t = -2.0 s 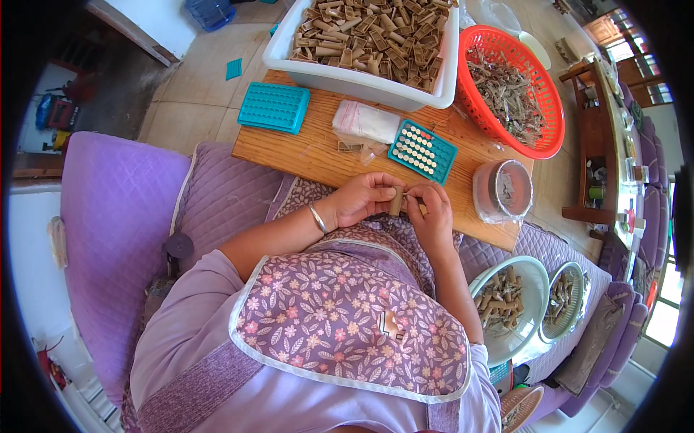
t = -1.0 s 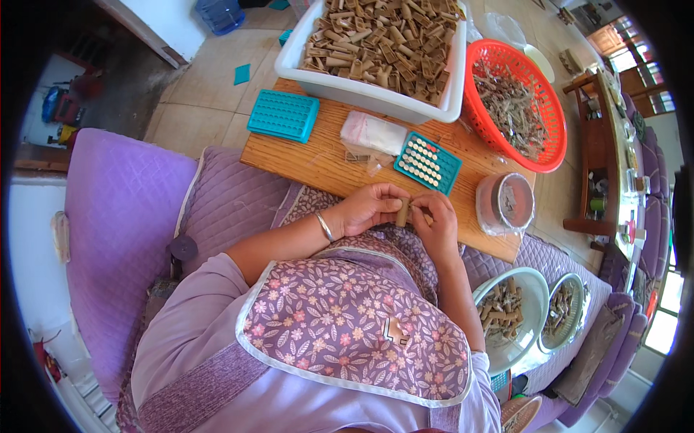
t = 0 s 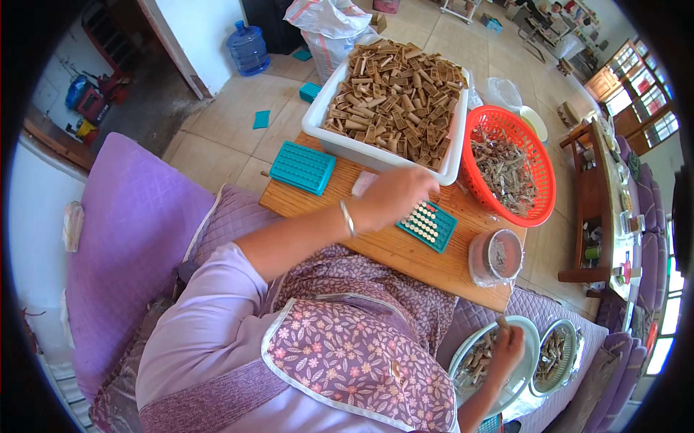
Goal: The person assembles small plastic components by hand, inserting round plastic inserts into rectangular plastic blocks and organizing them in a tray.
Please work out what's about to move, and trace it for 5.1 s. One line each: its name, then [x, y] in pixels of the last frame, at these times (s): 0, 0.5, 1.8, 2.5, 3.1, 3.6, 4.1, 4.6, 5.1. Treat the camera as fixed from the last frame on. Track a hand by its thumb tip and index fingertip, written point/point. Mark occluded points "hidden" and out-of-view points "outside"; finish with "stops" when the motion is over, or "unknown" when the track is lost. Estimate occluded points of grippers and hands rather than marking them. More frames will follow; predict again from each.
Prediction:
brown plastic half shell: hidden hidden hidden [413, 285] [408, 286] [412, 274] [410, 277] [407, 273] [406, 271]
clear plastic LED stem with wires: hidden hidden [509, 209] [467, 250] [426, 284] [419, 277] [419, 281] [413, 278] [410, 278]
left hand: [425, 198]/[431, 191] [413, 134]/[413, 135] [390, 284]/[401, 271] [420, 287]/[430, 277] [413, 280]/[423, 275] [417, 283]/[419, 267] [411, 286]/[415, 275] [411, 290]/[411, 269] [407, 274]/[414, 263]
right hand: [502, 332]/[505, 328] [511, 355]/[522, 354] [510, 212]/[508, 213] [454, 265]/[461, 259] [436, 281]/[436, 283] [422, 279]/[421, 284] [423, 285]/[428, 283] [415, 283]/[416, 287] [408, 287]/[415, 278]

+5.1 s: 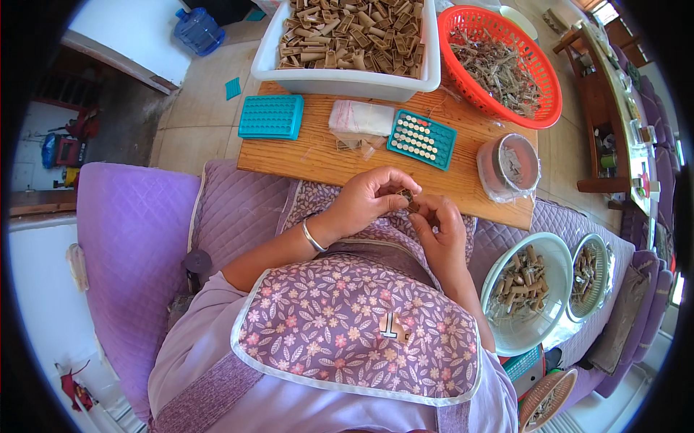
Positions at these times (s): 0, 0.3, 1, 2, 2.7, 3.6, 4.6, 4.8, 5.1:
brown plastic half shell: [407, 199] [407, 197] [402, 194] [402, 176] [395, 181] stops
clear plastic LED stem with wires: [413, 206] [413, 205] [412, 204] [413, 202] [394, 204] [397, 205] [395, 208] stops
left hand: [408, 203]/[413, 188] [406, 202]/[413, 187] [402, 190]/[409, 174] [399, 167]/[406, 156] [401, 173]/[405, 164] stops
right hand: [414, 217]/[419, 205] [415, 217]/[417, 201] [415, 214]/[421, 199] [441, 158]/[441, 153] [410, 177]/[409, 171] [413, 161]/[417, 161] [441, 151]/[443, 149] [441, 151]/[444, 150] [417, 167]/[420, 165]

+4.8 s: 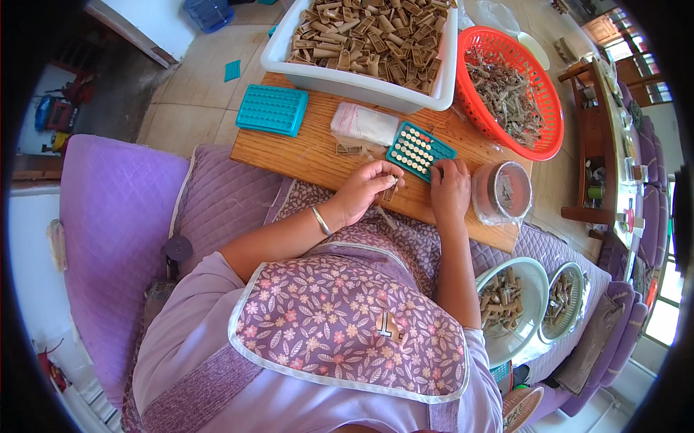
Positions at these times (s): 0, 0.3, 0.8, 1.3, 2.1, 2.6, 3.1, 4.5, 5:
brown plastic half shell: [389, 191] [390, 192] [389, 201] [389, 203] [390, 204] [385, 201] [378, 205] [378, 180] [384, 186]
clear plastic LED stem with wires: [387, 220] [386, 221] [384, 229] [383, 227] [381, 225] [374, 221] [380, 222] [382, 203] [385, 213]
left hand: [393, 179]/[401, 174] [395, 182]/[401, 178] [394, 190]/[401, 185] [395, 193]/[401, 189] [394, 204]/[402, 195] [389, 202]/[395, 194] [383, 198]/[387, 191] [383, 166]/[389, 163] [390, 172]/[394, 167]
right hand: [438, 167]/[441, 167] [414, 182]/[417, 180] [404, 195]/[404, 188] [408, 195]/[412, 189] [403, 200]/[408, 190] [395, 199]/[405, 189] [393, 199]/[394, 193] [394, 14]/[400, 10] [405, 178]/[410, 173]

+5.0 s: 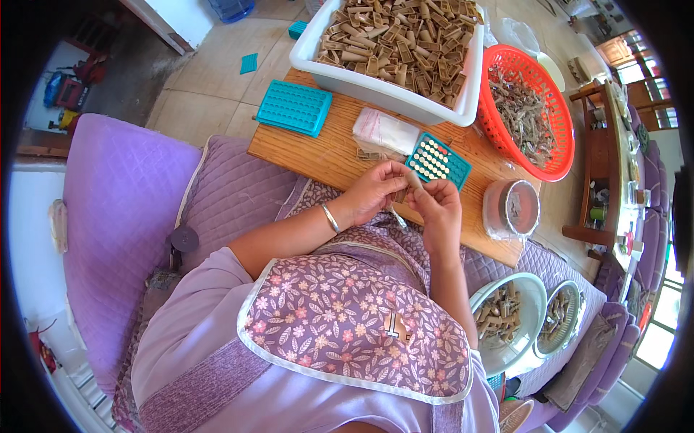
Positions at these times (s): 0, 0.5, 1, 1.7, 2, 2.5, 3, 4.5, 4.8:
brown plastic half shell: [400, 194] [409, 200] [416, 200] [423, 214] [429, 212] [424, 219] [420, 215] [421, 228] [420, 229]
clear plastic LED stem with wires: [399, 220] [408, 217] [416, 228] [427, 242] [433, 243] [424, 251] hidden [400, 250] hidden
brown plastic cover half: [413, 180] [418, 191] [420, 200] [425, 218] [430, 213] [426, 221] [422, 217] [422, 229] [421, 230]
left hand: [407, 180]/[411, 175] [416, 194]/[417, 174] [417, 206]/[420, 186] [422, 210]/[429, 200] [426, 202]/[435, 192] [419, 207]/[428, 198] [417, 204]/[430, 197] [422, 218]/[429, 210] [420, 216]/[427, 209]
right hand: [422, 187]/[427, 183] [421, 205]/[426, 193] [420, 214]/[427, 200] [501, 207]/[508, 201] [507, 199]/[507, 192] [511, 195]/[511, 189] [523, 209]/[525, 203] [438, 222]/[441, 219] [436, 223]/[439, 220]

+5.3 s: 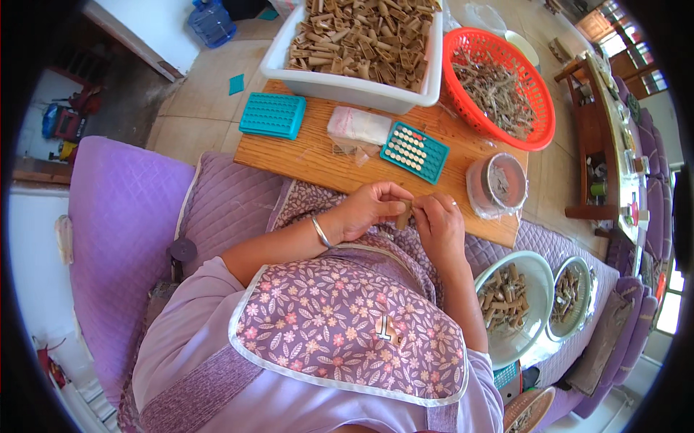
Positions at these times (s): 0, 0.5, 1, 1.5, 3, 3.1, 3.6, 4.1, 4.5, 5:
brown plastic half shell: hidden hidden hidden hidden [406, 193] [406, 198] [411, 210] [410, 205] [406, 205] [412, 214]
clear plastic LED stem with wires: hidden hidden hidden hidden [449, 217] [446, 225] [449, 224] [452, 223] [433, 230] [447, 221]
left hand: [403, 203]/[409, 196] [501, 264]/[507, 257] [429, 108]/[435, 107] [365, 47]/[368, 47] [417, 200]/[420, 187] [417, 203]/[421, 192] [416, 204]/[421, 200] [409, 200]/[418, 188] [409, 209]/[414, 195] [412, 210]/[416, 200]
right hand: [419, 208]/[418, 204] [504, 289]/[522, 273] [561, 326]/[571, 309] [547, 125]/[553, 125] [426, 206]/[433, 198] [422, 210]/[429, 202] [418, 217]/[423, 215] [428, 210]/[428, 211] [415, 215]/[420, 213] [419, 216]/[418, 214]

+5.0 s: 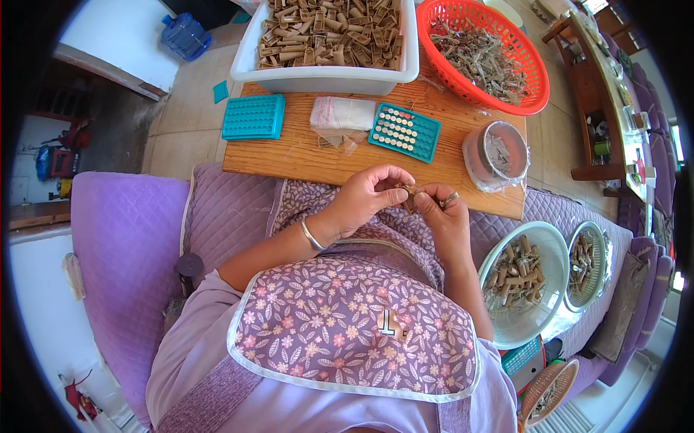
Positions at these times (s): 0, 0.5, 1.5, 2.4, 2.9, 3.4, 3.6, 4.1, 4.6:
brown plastic half shell: [409, 197] [404, 187] [398, 186] [392, 178] [374, 160] [384, 175] stops
clear plastic LED stem with wires: [447, 200] [437, 209] [433, 202] [410, 206] [389, 192] [386, 210] [389, 210] stops
left hand: [407, 194]/[411, 182] [405, 195]/[409, 174] [392, 182]/[399, 167] [389, 177]/[395, 164] [369, 153]/[379, 141] [381, 166]/[386, 159] stops
right hand: [416, 198]/[416, 196] [412, 199]/[416, 199] [414, 204]/[421, 198] [407, 206]/[402, 187] [435, 170]/[424, 162] [418, 149]/[418, 145] [417, 148]/[418, 144] [418, 149]/[418, 145] [408, 160]/[411, 157]

